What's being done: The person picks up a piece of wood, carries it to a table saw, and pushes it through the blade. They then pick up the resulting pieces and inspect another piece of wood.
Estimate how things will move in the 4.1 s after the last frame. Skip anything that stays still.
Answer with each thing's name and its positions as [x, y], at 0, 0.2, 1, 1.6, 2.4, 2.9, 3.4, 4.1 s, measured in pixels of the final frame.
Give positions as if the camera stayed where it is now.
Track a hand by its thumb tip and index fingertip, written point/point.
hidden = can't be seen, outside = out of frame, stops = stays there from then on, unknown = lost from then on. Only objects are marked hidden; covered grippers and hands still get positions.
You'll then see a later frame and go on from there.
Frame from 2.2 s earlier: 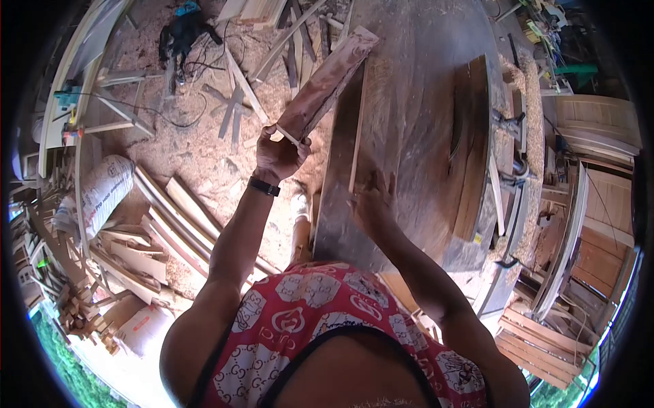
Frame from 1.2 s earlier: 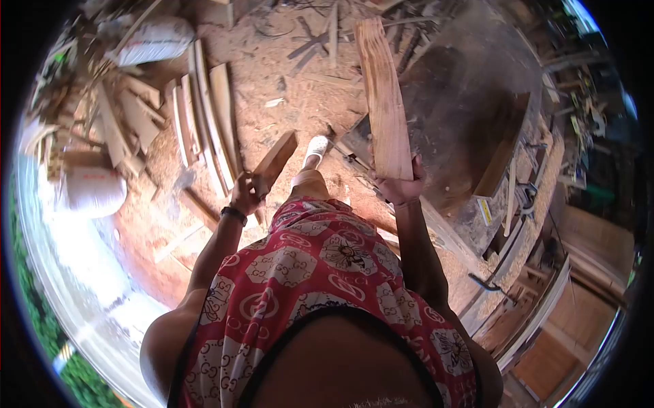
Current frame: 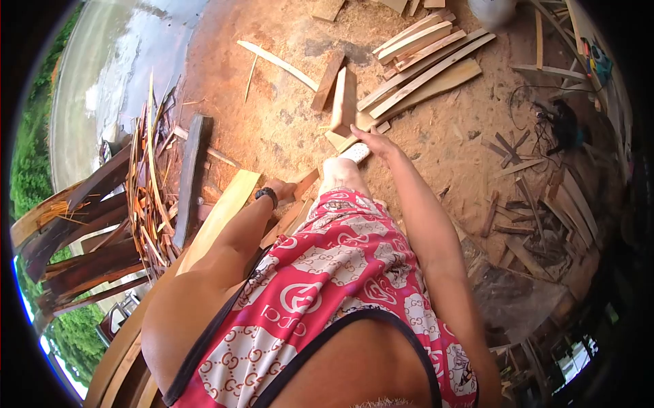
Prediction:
reddish narrow plank: [304, 184] [301, 164] [393, 171] [351, 258] [284, 234] stops
light brown wood block: [343, 100] [322, 81] stops
left hand: [292, 187]/[283, 187] [298, 160]/[285, 162] [407, 197]/[395, 186] [382, 243]/[389, 233] [395, 250]/[401, 243] [421, 221]/[423, 216] [430, 203]/[440, 199] [424, 231]/[426, 225]
right hand: [354, 131]/[371, 131] [381, 159]/[399, 150] [410, 210]/[395, 196] [363, 298]/[359, 290] [303, 255]/[295, 253] [314, 260]/[308, 254] [319, 236]/[314, 228] [318, 245]/[313, 238]

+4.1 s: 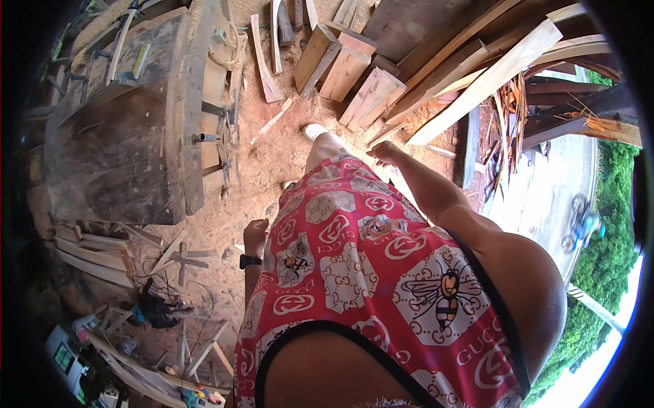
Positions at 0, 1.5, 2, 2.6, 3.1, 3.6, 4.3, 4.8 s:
wide brown wooden board: hidden hidden hidden hidden hidden [368, 93] [339, 114] [271, 199]
left hand: [268, 218]/[266, 220] [290, 187]/[288, 194] [293, 183]/[292, 192] [298, 191]/[299, 200] [295, 190]/[295, 200] [300, 194]/[299, 202] [289, 208]/[290, 212] [246, 224]/[255, 213]
right hand: [366, 150]/[369, 150] [391, 90]/[397, 94] [373, 89]/[376, 76] [354, 88]/[355, 83] [335, 59]/[339, 53] [386, 96]/[392, 78] [351, 124]/[354, 114] [337, 175]/[323, 158]

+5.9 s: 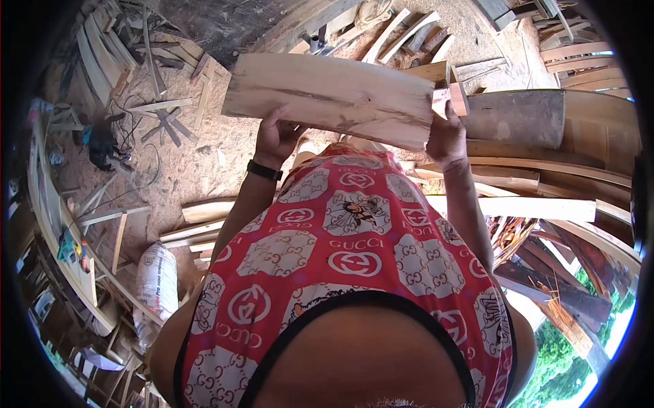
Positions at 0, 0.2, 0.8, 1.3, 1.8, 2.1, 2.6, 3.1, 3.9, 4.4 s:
wide brown wooden board: [332, 98] [350, 92] [417, 52] [376, 8] [339, 9] outside outside outside outside outside
left hand: [282, 104]/[292, 96] [290, 95]/[304, 88] [356, 56]/[355, 48] [364, 14]/[353, 9] outside/[320, 6] [317, 1]/[293, 4] outside outside outside outside
right hand: [452, 98]/[413, 97] [482, 103]/[447, 86] [455, 48]/[435, 30] [427, 26]/[409, 14] [408, 29]/[394, 27] [388, 7]/[379, 7] outside outside outside outside

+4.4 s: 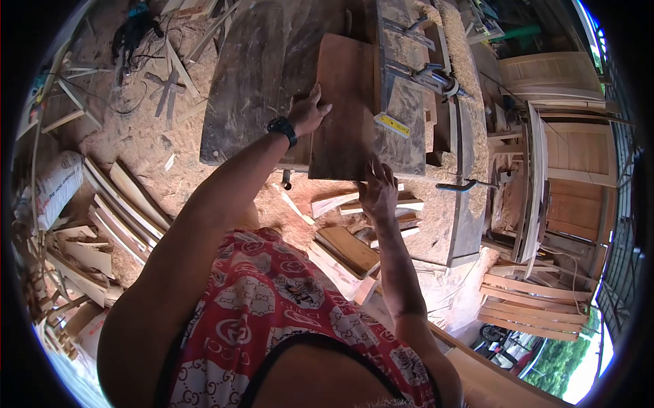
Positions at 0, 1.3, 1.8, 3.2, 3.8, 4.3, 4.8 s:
wide brown wooden board: [343, 105] [345, 78] [346, 73] [348, 43] [348, 42] [351, 31] [351, 24]
left hand: [329, 105]/[317, 82] [332, 74]/[319, 56] [332, 64]/[320, 47] [334, 28]/[325, 17] [325, 84]/[325, 52] [326, 68]/[327, 38] [328, 58]/[328, 30]
right hand: [358, 179]/[368, 158] [365, 141]/[364, 138] [365, 134]/[362, 131] [366, 94]/[369, 77] [369, 88]/[366, 79] [371, 74]/[368, 65] [370, 61]/[366, 52]

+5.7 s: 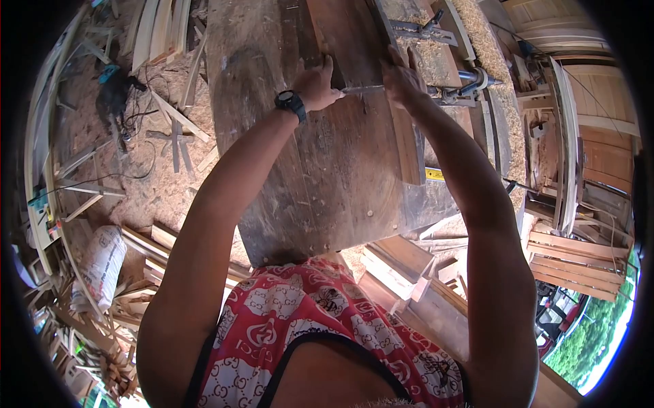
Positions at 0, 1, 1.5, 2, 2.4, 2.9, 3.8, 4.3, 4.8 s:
wide brown wooden board: [349, 41] outside outside [248, 83] [260, 165] [250, 192] [282, 230] stops
pale sawn wood strip: hidden hidden hidden hidden hidden [289, 207] [378, 314] [363, 309] [356, 262]
left hand: [340, 88]/[327, 52] [323, 19]/outside outside [213, 143]/[202, 129] [243, 255]/[248, 233] [277, 284]/[248, 271] [302, 310]/[291, 298] [363, 323]/[365, 313] [368, 277]/[347, 264]
right hand: [391, 82]/[384, 68] [371, 15]/[364, 9] outside [250, 177]/[247, 157] [278, 239]/[279, 218] [300, 272]/[327, 252] [401, 327]/[370, 328] [376, 324]/[354, 322] [347, 312]/[368, 283]

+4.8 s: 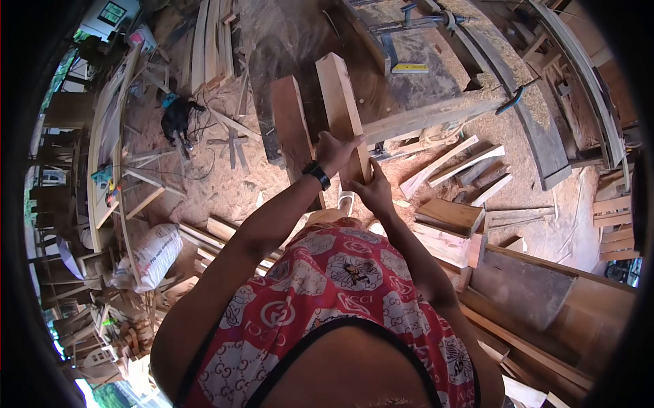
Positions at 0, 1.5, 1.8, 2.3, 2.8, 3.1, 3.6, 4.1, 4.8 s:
pale sawn wood strip: [342, 117] [346, 71] [345, 70] [343, 66] [340, 58] stops
left hand: [360, 135]/[343, 135] [344, 75]/[336, 80] [345, 73]/[336, 79] [342, 68]/[333, 75] [339, 60]/[329, 66] [337, 55]/[327, 61] [341, 63]/[332, 68] stops
right hand: [347, 180]/[371, 158] [353, 124]/[373, 101] [353, 123]/[373, 99] [350, 115]/[369, 93] [347, 105]/[366, 82] [345, 99]/[364, 77] [349, 107]/[368, 83] [349, 101]/[366, 78] [349, 100]/[368, 77]

